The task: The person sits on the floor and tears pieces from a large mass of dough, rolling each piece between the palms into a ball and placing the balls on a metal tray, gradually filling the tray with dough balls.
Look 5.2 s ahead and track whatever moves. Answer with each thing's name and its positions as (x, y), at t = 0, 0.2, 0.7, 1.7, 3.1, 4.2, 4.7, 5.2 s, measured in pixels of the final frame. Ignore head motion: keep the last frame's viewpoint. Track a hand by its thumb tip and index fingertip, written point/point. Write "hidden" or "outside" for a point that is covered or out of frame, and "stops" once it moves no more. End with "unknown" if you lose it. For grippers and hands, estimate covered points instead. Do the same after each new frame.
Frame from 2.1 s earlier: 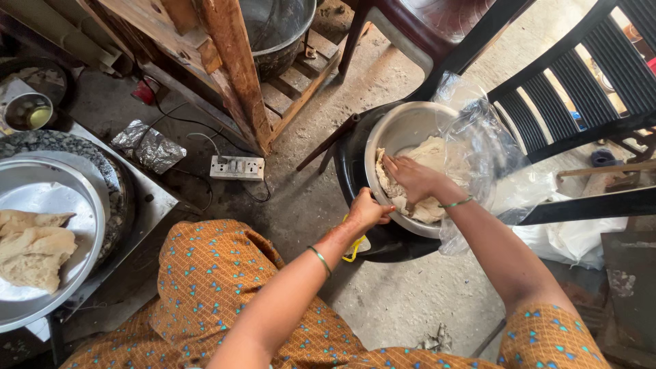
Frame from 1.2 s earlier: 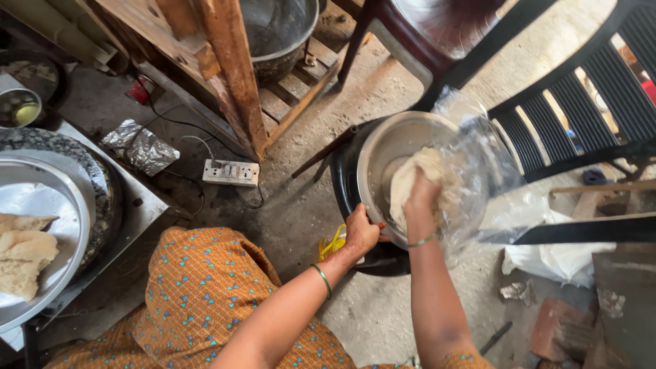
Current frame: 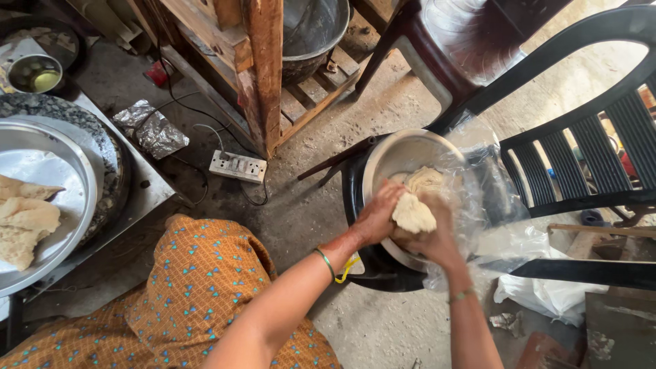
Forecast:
clear plastic sheet: (480, 200) (480, 200) (480, 200) (458, 217) hidden hidden hidden hidden
handful of dough: (413, 212) (419, 209) (405, 190) outside outside (13, 224) outside outside
left hand: (404, 218)/(412, 187) (421, 219)/(414, 179) (419, 188)/(416, 182) outside outside outside/(12, 212) outside outside
right hand: (401, 237)/(419, 197) (393, 219)/(394, 192) (398, 217)/(398, 188) (454, 192)/(456, 189) (20, 215)/(28, 203) outside outside/(16, 217) (2, 228)/outside

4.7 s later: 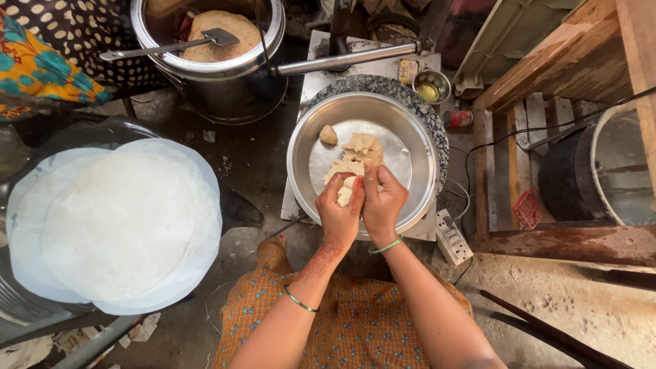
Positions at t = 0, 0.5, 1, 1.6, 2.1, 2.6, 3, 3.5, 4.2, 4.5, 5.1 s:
handful of dough: (350, 191) (343, 181) (349, 189) (284, 167) (315, 175) (321, 176) (328, 176) (330, 178) (368, 185) (363, 185) (353, 184)
small dough ball: hidden hidden hidden (398, 189) (419, 192) (407, 171) (417, 175) (412, 170) (392, 135) stops
left hand: (362, 179)/(355, 178) (339, 164)/(341, 167) (365, 183)/(354, 175) (263, 156)/(264, 149) (299, 158)/(304, 150) (307, 160)/(310, 154) (322, 160)/(319, 161) (320, 163)/(312, 151) (381, 192)/(368, 155) (377, 189)/(371, 184) (339, 165)/(338, 173)
right hand: (368, 167)/(368, 185) (366, 191)/(380, 149) (354, 206)/(360, 206) (433, 161)/(384, 183) (444, 149)/(429, 177) (421, 155)/(407, 155) (441, 153)/(424, 165) (449, 154)/(430, 156) (385, 167)/(367, 169) (370, 185)/(357, 179) (353, 192)/(360, 167)

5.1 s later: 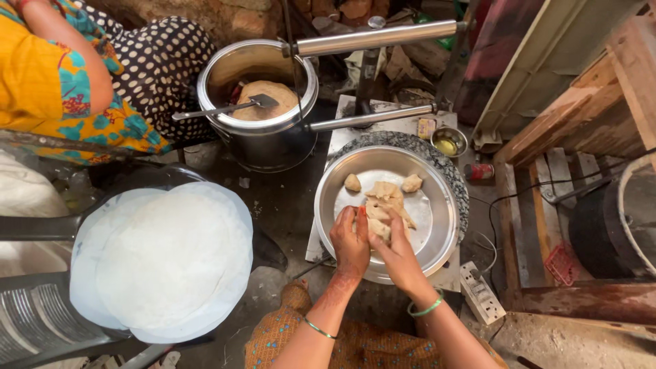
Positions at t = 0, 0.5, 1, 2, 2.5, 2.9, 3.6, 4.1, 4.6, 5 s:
handful of dough: (375, 228) (360, 228) (346, 228) (387, 238) (331, 218) (341, 224) (392, 229) (325, 223) (346, 229) (355, 226)
small dough ball: hidden hidden (367, 296) (426, 251) (446, 236) (432, 239) (399, 247) (414, 235) (424, 230) (415, 233)
left hand: (362, 209)/(361, 216) (381, 215)/(372, 226) (333, 200)/(342, 212) (387, 228)/(379, 225) (319, 199)/(327, 203) (335, 211)/(343, 207) (390, 242)/(399, 226) (318, 204)/(322, 207) (336, 205)/(339, 211) (347, 209)/(353, 206)
right hand: (375, 235)/(382, 212) (368, 252)/(371, 242) (368, 309)/(388, 334) (382, 245)/(388, 202) (447, 222)/(447, 219) (448, 200)/(439, 229) (402, 212)/(382, 215) (432, 205)/(404, 219) (436, 198)/(425, 216) (417, 211)/(412, 212)

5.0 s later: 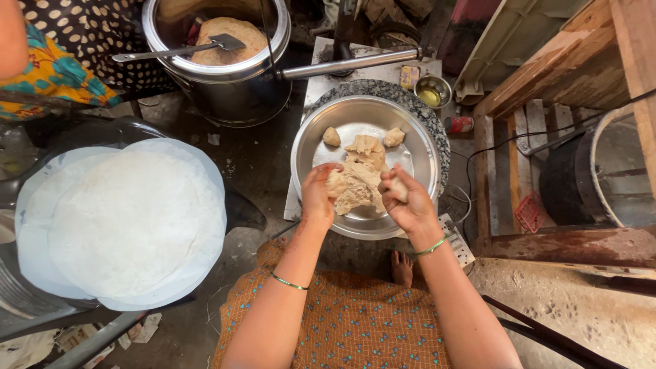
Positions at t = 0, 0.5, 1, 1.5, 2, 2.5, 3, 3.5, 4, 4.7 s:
handful of dough: (334, 183) (344, 182) (325, 172) (323, 184) (323, 184) (342, 182) (365, 180) (355, 189) (367, 187) (357, 195)
small dough ball: (397, 189) (380, 189) (379, 200) (407, 194) (429, 191) (416, 179) (404, 166) stops
left hand: (326, 166)/(332, 162) (337, 165)/(348, 168) (333, 157)/(335, 166) (314, 159)/(321, 168) (316, 160)/(323, 169) (332, 167)/(339, 168) (372, 184)/(369, 166) (344, 180)/(346, 162) (369, 176)/(369, 178) (365, 207)/(367, 193)
right hand: (399, 166)/(394, 167) (360, 190)/(365, 178) (360, 207)/(360, 205) (400, 170)/(402, 161) (456, 157)/(438, 181) (389, 166)/(383, 168) (374, 182)/(369, 175) (360, 197)/(363, 184) (371, 198)/(374, 195) (357, 201)/(369, 200)

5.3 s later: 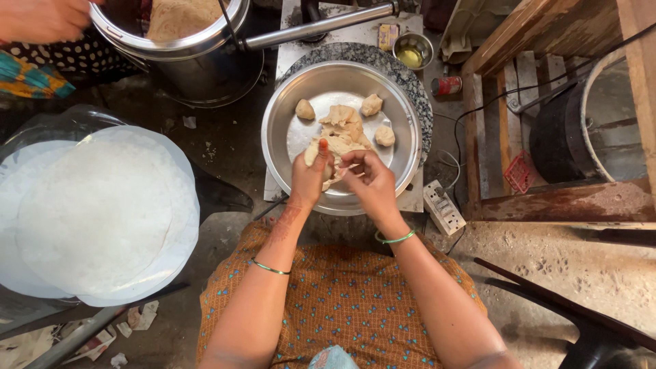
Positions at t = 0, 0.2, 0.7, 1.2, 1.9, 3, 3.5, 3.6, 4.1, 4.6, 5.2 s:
handful of dough: (330, 170) (348, 174) (350, 170) (331, 190) (348, 170) (345, 186) (305, 159) (304, 163) (312, 172) (320, 182) (380, 163)
left hand: (325, 141)/(331, 159) (350, 170)/(323, 126) (348, 177)/(347, 138) (339, 204)/(337, 196) (347, 195)/(343, 130) (348, 158)/(365, 183) (292, 130)/(311, 145) (283, 130)/(306, 156) (330, 147)/(355, 138) (283, 145)/(333, 131) (279, 136)/(301, 137)
right hand: (342, 172)/(346, 157) (333, 189)/(338, 158) (343, 175)/(345, 163) (340, 201)/(332, 187) (355, 167)/(351, 161) (374, 170)/(374, 157) (327, 175)/(342, 145) (317, 181)/(332, 151) (340, 164)/(348, 134) (315, 181)/(320, 172) (374, 154)/(381, 145)

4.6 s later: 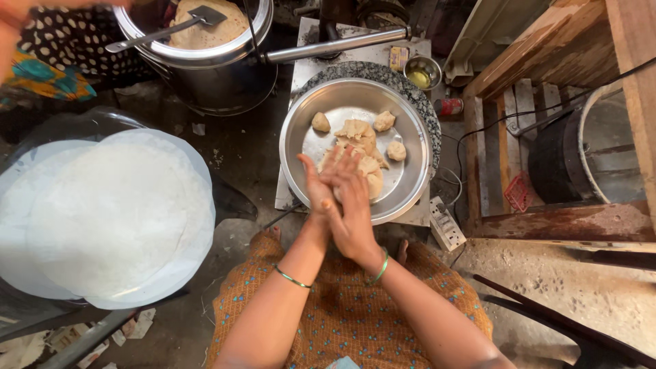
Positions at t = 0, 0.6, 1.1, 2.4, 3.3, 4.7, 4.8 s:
handful of dough: (337, 192) (392, 176) (386, 173) (386, 173) hidden hidden hidden
large rough dough mass: (361, 172) (361, 172) (329, 165) (147, 83) hidden hidden hidden
smooth dough lump: (357, 134) (357, 134) (357, 134) (346, 145) (297, 160) (357, 168) (363, 173)
left hand: (299, 155)/(347, 144) (295, 146)/(314, 148) (334, 157)/(325, 156) (104, 158)/(159, 103) (267, 137)/(290, 133) (364, 166)/(356, 151) (371, 176)/(361, 157)
right hand: (331, 191)/(336, 182) (384, 168)/(391, 160) (339, 184)/(334, 170) (350, 164)/(352, 142) (384, 178)/(378, 170) (407, 152)/(382, 153) (398, 157)/(374, 159)

